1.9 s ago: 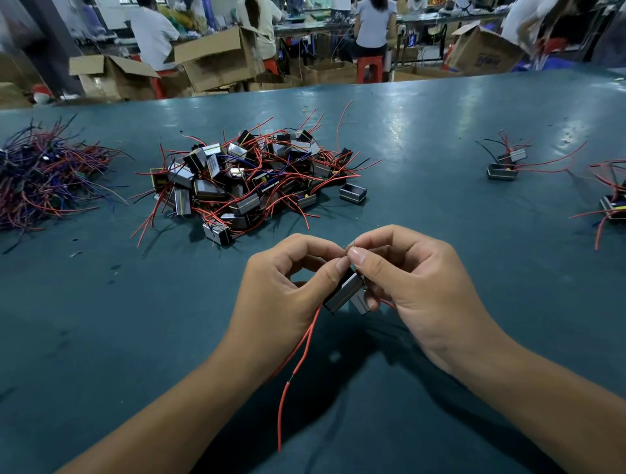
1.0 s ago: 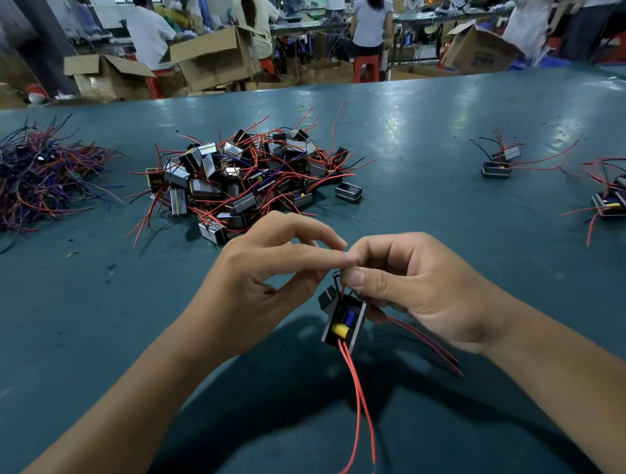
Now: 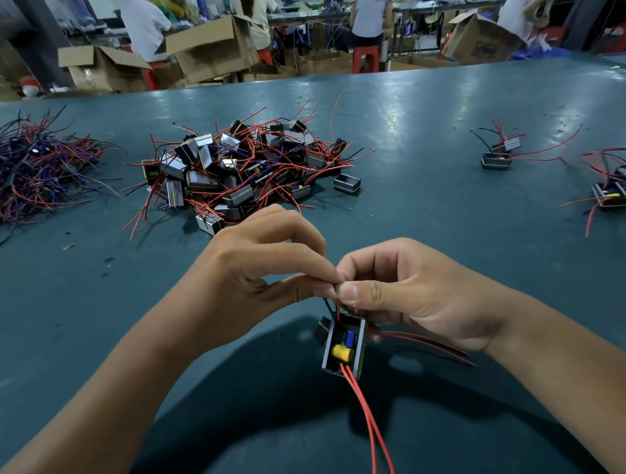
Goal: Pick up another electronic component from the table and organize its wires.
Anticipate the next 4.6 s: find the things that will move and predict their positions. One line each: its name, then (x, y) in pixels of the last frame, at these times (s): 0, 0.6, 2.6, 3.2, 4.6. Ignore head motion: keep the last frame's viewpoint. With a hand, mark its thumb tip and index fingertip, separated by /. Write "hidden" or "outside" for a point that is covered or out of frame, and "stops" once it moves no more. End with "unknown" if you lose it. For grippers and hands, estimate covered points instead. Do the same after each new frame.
joined pair of black modules with red wires: (342, 343) (334, 326) (339, 348) (335, 351) (331, 315)
left hand: (332, 275)/(334, 268) (331, 260)/(325, 266) (337, 279)/(334, 276) (340, 279)/(339, 277) (334, 264)/(325, 284)
right hand: (337, 296)/(342, 307) (336, 285)/(338, 292) (338, 300)/(344, 310) (331, 300)/(343, 311) (327, 281)/(339, 289)

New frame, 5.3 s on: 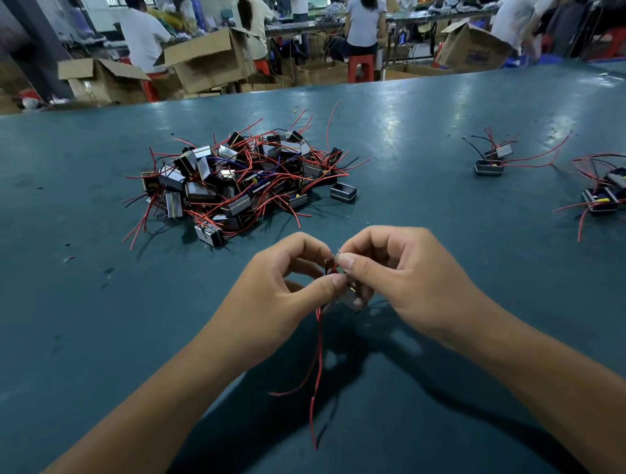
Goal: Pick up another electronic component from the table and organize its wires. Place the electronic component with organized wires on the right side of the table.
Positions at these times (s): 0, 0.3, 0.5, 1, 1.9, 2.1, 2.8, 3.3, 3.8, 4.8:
joined pair of black modules with red wires: (339, 290) (338, 291) (339, 295) (331, 302) (336, 296) (333, 304) (351, 310) (432, 255) (502, 193) (472, 171)
left hand: (345, 282)/(337, 270) (340, 270)/(337, 264) (329, 269)/(329, 274) (327, 309)/(310, 284) (310, 294)/(298, 295) (312, 290)/(307, 293) (330, 311)/(325, 310) (317, 276)/(318, 277) (315, 268)/(318, 275) (264, 233)/(253, 246)
right hand: (342, 258)/(341, 267) (346, 256)/(340, 261) (345, 258)/(344, 264) (339, 312)/(339, 287) (353, 292)/(365, 274) (336, 295)/(351, 283) (332, 320)/(343, 269) (416, 270)/(427, 238) (499, 206)/(522, 196) (321, 184)/(332, 199)

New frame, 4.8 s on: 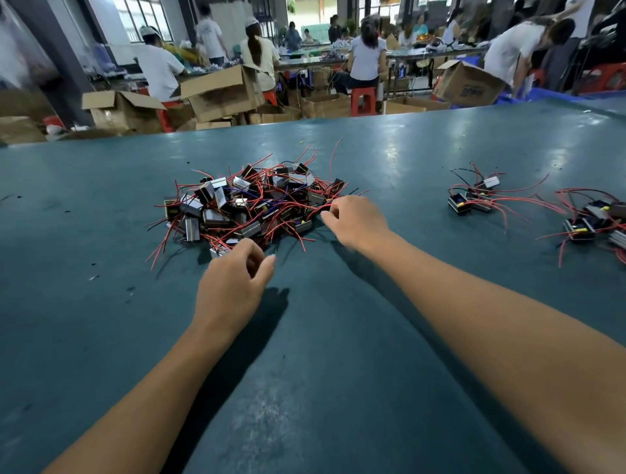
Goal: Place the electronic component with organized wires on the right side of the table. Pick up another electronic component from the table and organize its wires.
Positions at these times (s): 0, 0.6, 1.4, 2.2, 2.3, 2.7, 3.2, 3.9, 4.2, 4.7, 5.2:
black module with yellow part and red wires: (220, 252) (225, 248) (290, 253) (315, 287) (315, 288) (312, 292) (312, 295) (313, 296) (308, 294) (310, 272) (320, 277)
left hand: (273, 256)/(262, 268) (244, 240)/(219, 231) (298, 278)/(281, 241) (330, 299)/(322, 256) (331, 300)/(323, 254) (328, 302)/(324, 260) (332, 310)/(328, 286) (329, 313)/(326, 289) (323, 306)/(319, 284) (322, 289)/(318, 255) (325, 290)/(329, 254)
right hand: (324, 212)/(334, 225) (307, 229)/(298, 204) (322, 265)/(311, 252) (329, 290)/(325, 276) (331, 290)/(327, 275) (328, 293)/(322, 283) (333, 291)/(329, 288) (333, 304)/(323, 296) (330, 317)/(316, 291) (336, 286)/(320, 272) (323, 282)/(325, 278)

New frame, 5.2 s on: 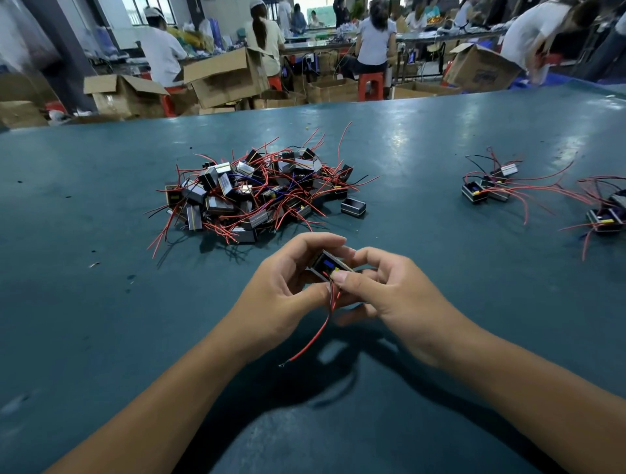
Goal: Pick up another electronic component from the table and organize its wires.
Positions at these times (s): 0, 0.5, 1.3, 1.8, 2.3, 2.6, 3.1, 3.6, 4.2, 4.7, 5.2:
black module with yellow part and red wires: (331, 269) (336, 267) (341, 276) (333, 284) (339, 275) (353, 270) (355, 265) (355, 265) (354, 273) (353, 290) (343, 299)
left hand: (335, 283)/(340, 245) (347, 279)/(347, 231) (344, 292)/(350, 270) (334, 274)/(324, 274) (317, 259)/(325, 257) (335, 263)/(329, 268) (334, 270)/(327, 263) (323, 264)/(327, 262) (278, 236)/(290, 242) (251, 217)/(266, 231) (319, 278)/(303, 294)
right hand: (333, 274)/(335, 270) (343, 270)/(346, 279) (345, 272)/(349, 282) (337, 283)/(341, 291) (337, 271)/(337, 285) (345, 269)/(349, 281) (350, 263)/(352, 276) (350, 258)/(354, 275) (349, 263)/(361, 286) (346, 282)/(364, 302) (340, 294)/(338, 308)

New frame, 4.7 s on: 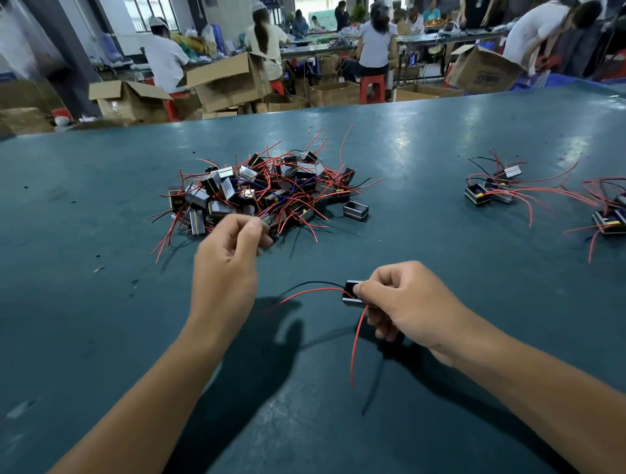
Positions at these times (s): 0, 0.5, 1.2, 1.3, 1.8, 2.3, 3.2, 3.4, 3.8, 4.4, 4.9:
black module with yellow part and red wires: (358, 294) (347, 304) (349, 300) (348, 301) (350, 300) (350, 302) (336, 320) (337, 333) stops
black module with blue, red and black wires: (198, 222) (198, 222) (198, 222) (198, 222) (198, 222) (198, 222) (198, 222) (196, 222) (194, 220) (275, 228) (309, 262)
left hand: (255, 222)/(271, 235) (323, 282)/(308, 298) (335, 296)/(347, 286) (332, 295)/(344, 288) (334, 299)/(346, 287) (334, 301)/(347, 286) (191, 221)/(186, 215) (211, 225)/(202, 222) (196, 215)/(199, 221) (295, 239)/(283, 201) (331, 272)/(318, 247)
right hand: (351, 286)/(369, 306) (345, 298)/(343, 312) (348, 304)/(339, 314) (351, 304)/(339, 314) (346, 298)/(341, 312) (344, 299)/(344, 311) (330, 309)/(338, 310) (329, 317)/(344, 322) (334, 306)/(343, 315) (340, 283)/(344, 289) (364, 245)/(356, 259)

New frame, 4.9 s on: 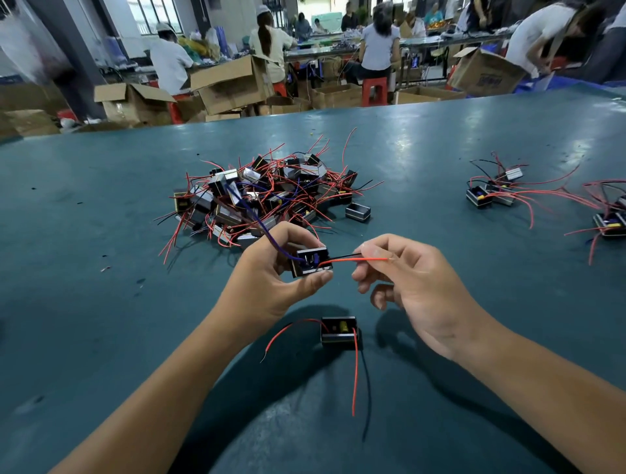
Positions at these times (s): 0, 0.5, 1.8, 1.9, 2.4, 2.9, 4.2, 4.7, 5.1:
black module with yellow part and red wires: (339, 330) (339, 330) (372, 308) (373, 308) (372, 307) (381, 301) (378, 300) (379, 301) (377, 305)
black module with blue, red and black wires: (310, 262) (304, 265) (289, 289) (289, 289) (289, 289) (290, 284) (305, 290) (309, 293) (313, 294)
left hand: (332, 272)/(319, 248) (323, 274)/(316, 249) (264, 307)/(267, 262) (247, 288)/(246, 248) (280, 235)/(280, 237) (321, 287)/(316, 286) (333, 283)/(335, 282) (336, 288)/(336, 287) (335, 289)/(337, 292)
right hand: (364, 246)/(356, 259) (356, 276)/(352, 267) (367, 312)/(366, 297) (367, 312)/(365, 298) (365, 306)/(358, 299) (364, 306)/(357, 297) (352, 292)/(353, 279) (354, 284)/(362, 286) (365, 280)/(371, 292)

